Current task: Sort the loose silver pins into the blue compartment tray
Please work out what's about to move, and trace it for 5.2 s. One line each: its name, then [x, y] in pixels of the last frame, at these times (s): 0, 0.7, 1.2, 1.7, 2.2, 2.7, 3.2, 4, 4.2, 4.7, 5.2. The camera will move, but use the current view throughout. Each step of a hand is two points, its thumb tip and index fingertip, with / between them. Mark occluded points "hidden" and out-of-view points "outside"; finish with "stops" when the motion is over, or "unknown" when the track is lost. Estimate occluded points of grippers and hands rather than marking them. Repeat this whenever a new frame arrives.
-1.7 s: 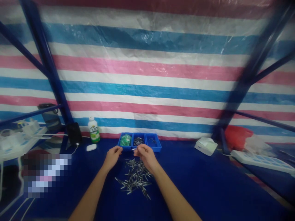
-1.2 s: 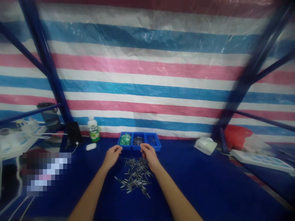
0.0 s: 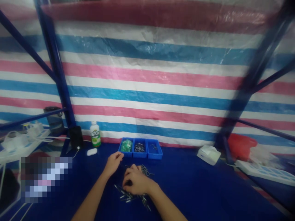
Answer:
silver pin: hidden hidden [126, 169] [134, 158] [148, 153] hidden hidden hidden hidden hidden hidden
silver pin: hidden hidden hidden hidden hidden hidden hidden [136, 157] [144, 153] [145, 155] hidden
right hand: [124, 189]/[123, 189] [123, 187]/[123, 184] [128, 170]/[124, 169] [133, 159]/[134, 156] [150, 147]/[148, 155] [144, 150]/[143, 151] [130, 181]/[126, 180] [136, 157]/[134, 154] [146, 152]/[146, 151] [147, 148]/[149, 155] [128, 176]/[129, 175]

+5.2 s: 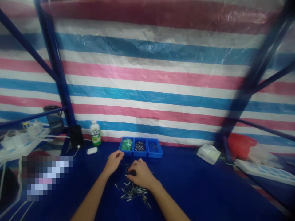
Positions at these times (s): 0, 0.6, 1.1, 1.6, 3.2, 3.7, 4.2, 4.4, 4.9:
silver pin: [126, 176] [130, 163] [132, 160] [131, 158] [122, 154] [122, 154] [125, 151] [138, 154] [136, 152]
left hand: [124, 153]/[124, 157] [126, 153]/[126, 157] [131, 159]/[131, 164] [129, 158]/[130, 161] [121, 155]/[123, 155] [121, 155]/[123, 155] [125, 152]/[126, 152] [137, 154]/[140, 155] [136, 152]/[136, 159]
right hand: [128, 175]/[129, 174] [132, 163]/[131, 164] [134, 159]/[132, 161] [135, 157]/[133, 155] unknown

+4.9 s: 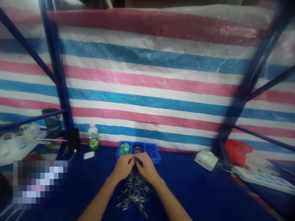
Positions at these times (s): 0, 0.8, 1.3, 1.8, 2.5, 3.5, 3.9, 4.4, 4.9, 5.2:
silver pin: hidden hidden hidden [130, 181] [142, 156] hidden hidden hidden hidden hidden
silver pin: hidden hidden hidden hidden hidden hidden hidden [128, 176] [136, 166] [144, 165]
left hand: [134, 158]/[133, 165] [123, 156]/[121, 163] [123, 168]/[124, 168] [124, 167]/[125, 169] [124, 166]/[125, 167] stops
right hand: [137, 160]/[132, 156] [146, 154]/[145, 158] [131, 180]/[128, 181] [130, 180]/[130, 180] [147, 156]/[145, 155] [141, 161]/[140, 158] [129, 181]/[127, 180] [130, 175]/[129, 177] [138, 165]/[137, 163] [147, 158]/[149, 166]

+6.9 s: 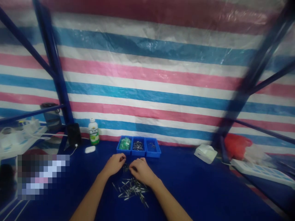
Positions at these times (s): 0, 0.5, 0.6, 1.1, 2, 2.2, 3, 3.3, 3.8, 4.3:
silver pin: [130, 168] [137, 156] [137, 156] [147, 152] hidden hidden hidden hidden hidden hidden
silver pin: hidden hidden hidden hidden hidden [129, 159] [133, 161] [146, 150] hidden hidden
left hand: [125, 159]/[126, 160] [125, 158]/[126, 159] [125, 158]/[126, 159] [125, 158]/[126, 159] [124, 162]/[125, 163] [127, 159]/[128, 160] [132, 162]/[132, 161] [129, 156]/[130, 153] [122, 158]/[123, 158] [124, 164]/[126, 166]
right hand: [132, 169]/[129, 170] [138, 157]/[136, 153] [140, 154]/[140, 152] [150, 149]/[149, 153] [139, 155]/[138, 155] [136, 160]/[136, 155] [135, 158]/[136, 165] [148, 151]/[147, 152] [151, 147]/[150, 150] [139, 169]/[139, 170]

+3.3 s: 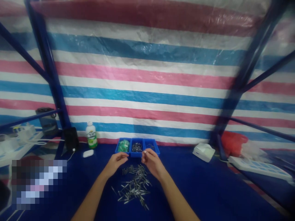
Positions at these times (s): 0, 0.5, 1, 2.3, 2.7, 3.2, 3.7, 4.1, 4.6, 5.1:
silver pin: hidden hidden hidden [141, 161] [145, 157] hidden hidden hidden hidden hidden
silver pin: hidden hidden hidden hidden hidden hidden hidden hidden [133, 165] [143, 159]
left hand: [128, 158]/[129, 156] [121, 161]/[122, 161] [123, 167]/[125, 169] [126, 164]/[127, 165] stops
right hand: [146, 153]/[145, 154] [150, 148]/[149, 152] [139, 172]/[138, 173] [142, 156]/[141, 153] [147, 150]/[148, 158] [135, 174]/[135, 174] [137, 178]/[134, 178] [135, 179]/[135, 179] [137, 167]/[133, 165] [148, 152]/[146, 157]

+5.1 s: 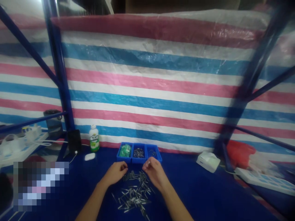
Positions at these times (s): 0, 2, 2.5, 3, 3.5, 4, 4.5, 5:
silver pin: hidden hidden hidden hidden hidden hidden [135, 167] [141, 167]
right hand: [150, 158]/[149, 163] [138, 167]/[135, 167] [137, 168]/[137, 173] [145, 156]/[144, 155] [137, 180]/[136, 182] [125, 189]/[126, 189] [137, 169]/[132, 163] [144, 158]/[145, 166]

